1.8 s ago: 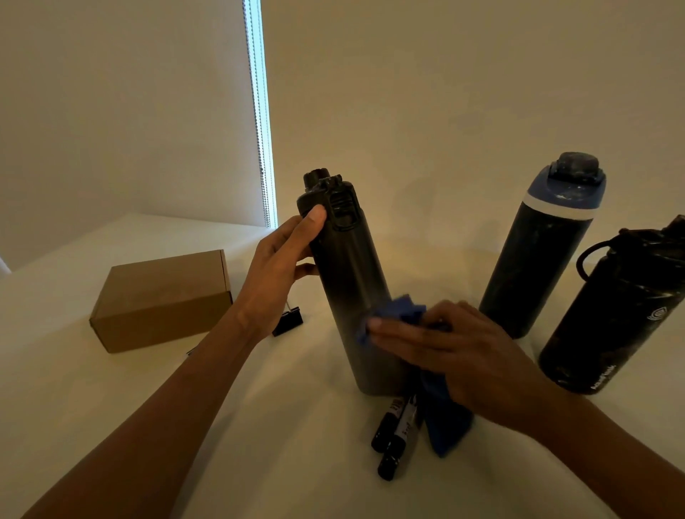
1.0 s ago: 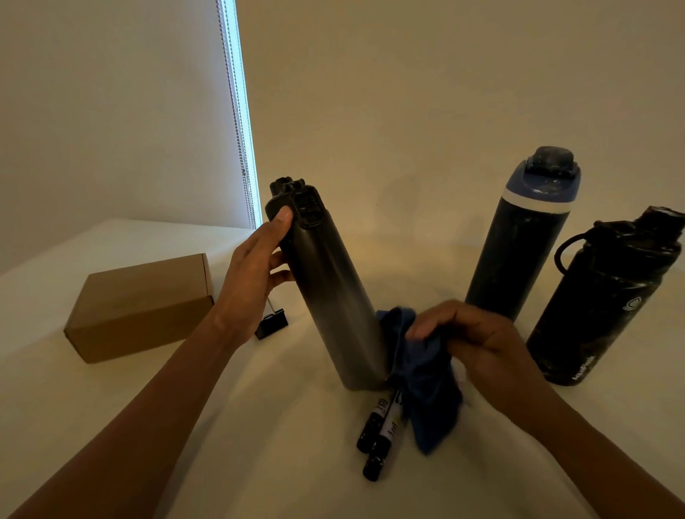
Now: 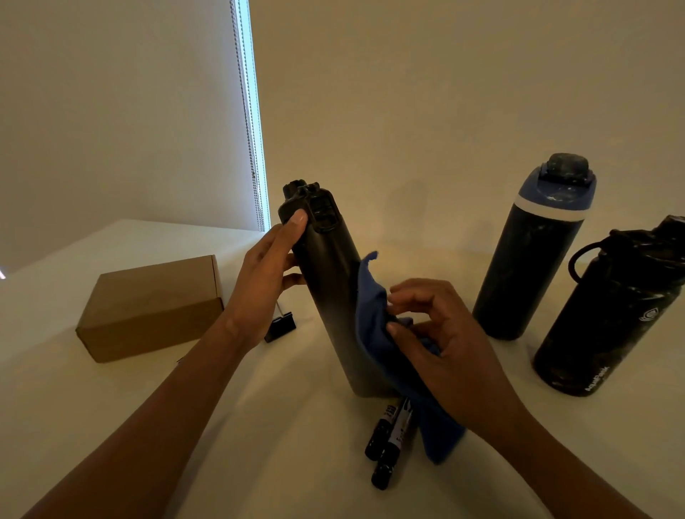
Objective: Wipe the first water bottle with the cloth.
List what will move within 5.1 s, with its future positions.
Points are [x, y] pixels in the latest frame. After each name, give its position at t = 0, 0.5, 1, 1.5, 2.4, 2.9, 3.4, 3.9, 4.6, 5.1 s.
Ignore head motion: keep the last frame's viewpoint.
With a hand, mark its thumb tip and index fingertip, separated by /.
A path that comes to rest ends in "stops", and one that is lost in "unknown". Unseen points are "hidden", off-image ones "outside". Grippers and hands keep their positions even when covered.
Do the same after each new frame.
black-to-gray gradient water bottle: [338, 293] [339, 293] [345, 294] [353, 290] [370, 293] [370, 290] [365, 286] [350, 284] [316, 294] [331, 299]
blue cleaning cloth: [400, 364] [377, 322] [364, 279] [375, 252] [432, 375] [426, 361] [426, 384] [423, 393] [411, 405] [411, 407]
left hand: [296, 221]/[312, 221] [302, 217]/[318, 212] [310, 214]/[324, 213] [312, 214]/[330, 214] [332, 212]/[334, 205] [328, 203]/[339, 204] [319, 203]/[345, 206] [305, 204]/[325, 203] [274, 205]/[307, 215] [292, 204]/[325, 212]
right hand: [396, 332]/[394, 300] [358, 349]/[371, 290] [362, 309]/[357, 255] [372, 282]/[368, 244] [414, 223]/[399, 211] [409, 263]/[391, 226] [407, 342]/[383, 312] [397, 355]/[371, 317] [367, 376]/[340, 328] [376, 381]/[352, 350]

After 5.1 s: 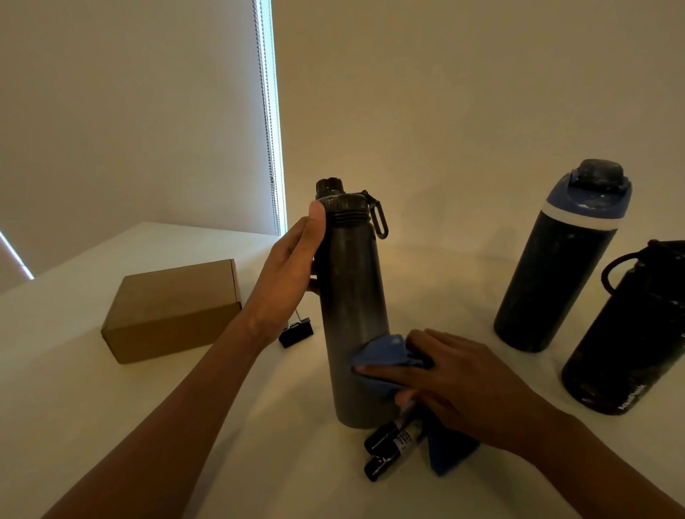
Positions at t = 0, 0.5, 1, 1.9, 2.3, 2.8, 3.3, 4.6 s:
black-to-gray gradient water bottle: [352, 306] [377, 311] [378, 310] [370, 305] [370, 304] [374, 304] [381, 308] [386, 309]
blue cleaning cloth: [433, 419] [442, 372] [443, 384] [438, 409] [442, 360] [406, 405] [447, 383] [453, 369]
left hand: [315, 210]/[346, 217] [342, 234]/[371, 235] [347, 229]/[372, 224] [332, 220]/[360, 222] [334, 224]/[357, 223] [334, 226]/[358, 228] [339, 227]/[358, 232] [348, 235]/[363, 231]
right hand: [397, 391]/[372, 358] [430, 280]/[414, 262] [415, 309]/[395, 271] [411, 370]/[389, 351] [416, 260]/[393, 250] [432, 487]/[396, 436] [423, 299]/[410, 299] [443, 303]/[427, 285]

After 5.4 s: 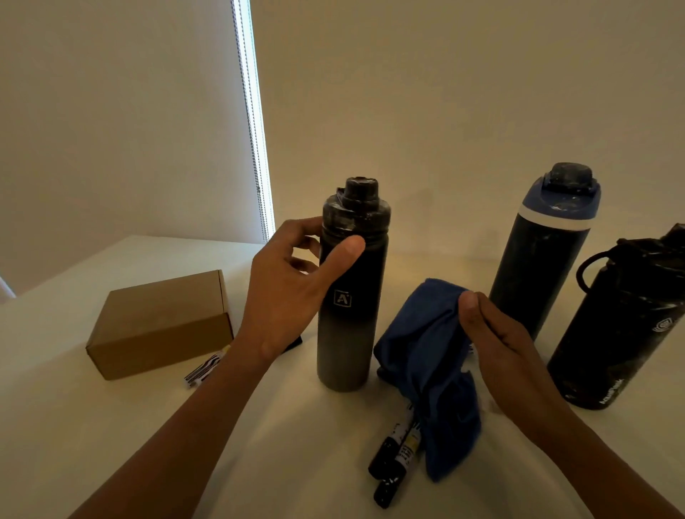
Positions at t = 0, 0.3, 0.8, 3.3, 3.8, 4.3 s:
black-to-gray gradient water bottle: [351, 289] [355, 291] [376, 292] [376, 335] [379, 333] [392, 330]
blue cleaning cloth: [431, 369] [435, 358] [441, 330] hidden hidden [462, 346]
left hand: [347, 238]/[330, 224] [367, 274]/[344, 235] [403, 310]/[371, 261] [421, 344]/[393, 286] [429, 354]/[396, 289] [436, 358]/[397, 291]
right hand: [463, 301]/[443, 325] [486, 287]/[461, 284] [455, 289]/[451, 234] unknown

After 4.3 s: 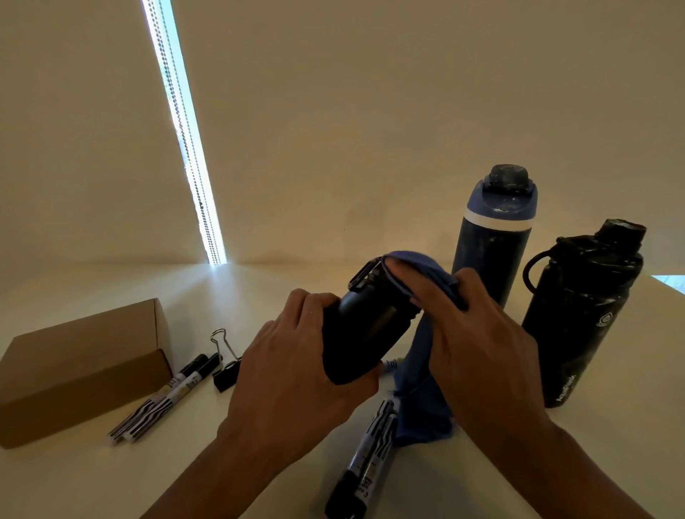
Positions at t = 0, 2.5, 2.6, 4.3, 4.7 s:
black-to-gray gradient water bottle: [342, 353] [319, 364] [320, 367] [312, 371] [306, 373]
blue cleaning cloth: [417, 362] hidden hidden hidden [396, 316]
left hand: [391, 379]/[345, 309] [351, 352]/[343, 300] [353, 352]/[343, 296] [332, 351]/[342, 312] [335, 352]/[338, 319]

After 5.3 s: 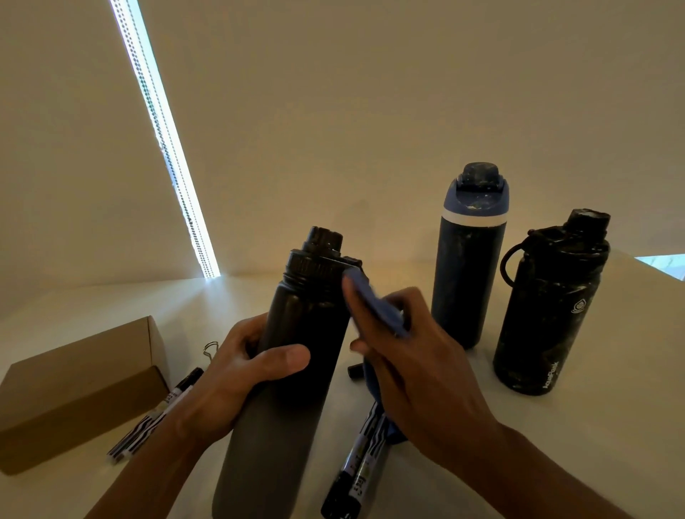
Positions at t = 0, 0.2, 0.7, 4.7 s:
black-to-gray gradient water bottle: [289, 383] [293, 384] [290, 382] [310, 307]
blue cleaning cloth: [379, 316] [376, 338] [377, 319] [371, 393]
left hand: [303, 354]/[319, 337] [305, 347]/[318, 321] [302, 340]/[308, 299] [330, 362]/[305, 281]
right hand: [361, 342]/[351, 310] [364, 318]/[370, 292] [350, 352]/[343, 327] [390, 356]/[354, 340]

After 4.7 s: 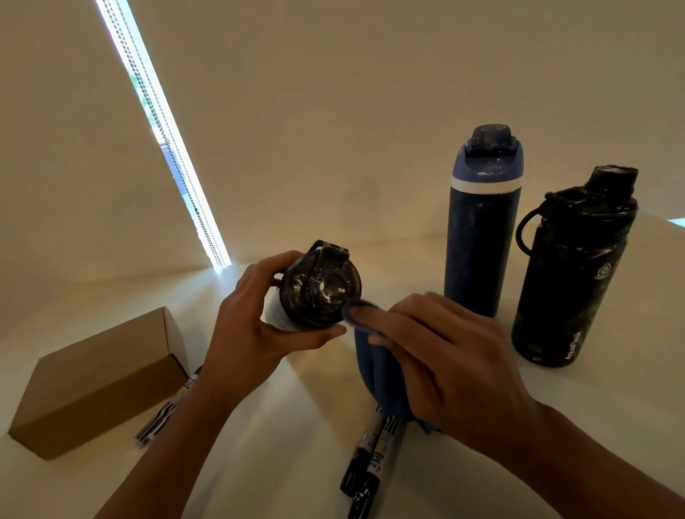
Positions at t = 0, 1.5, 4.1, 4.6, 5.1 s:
blue cleaning cloth: [382, 371] [402, 362] [385, 368] [384, 367] [382, 352]
left hand: [340, 342]/[310, 262] [345, 329]/[316, 255] unknown
right hand: [400, 334]/[363, 319] [406, 316]/[384, 294] [396, 337]/[365, 309] [379, 321]/[354, 281] [392, 309]/[359, 304]

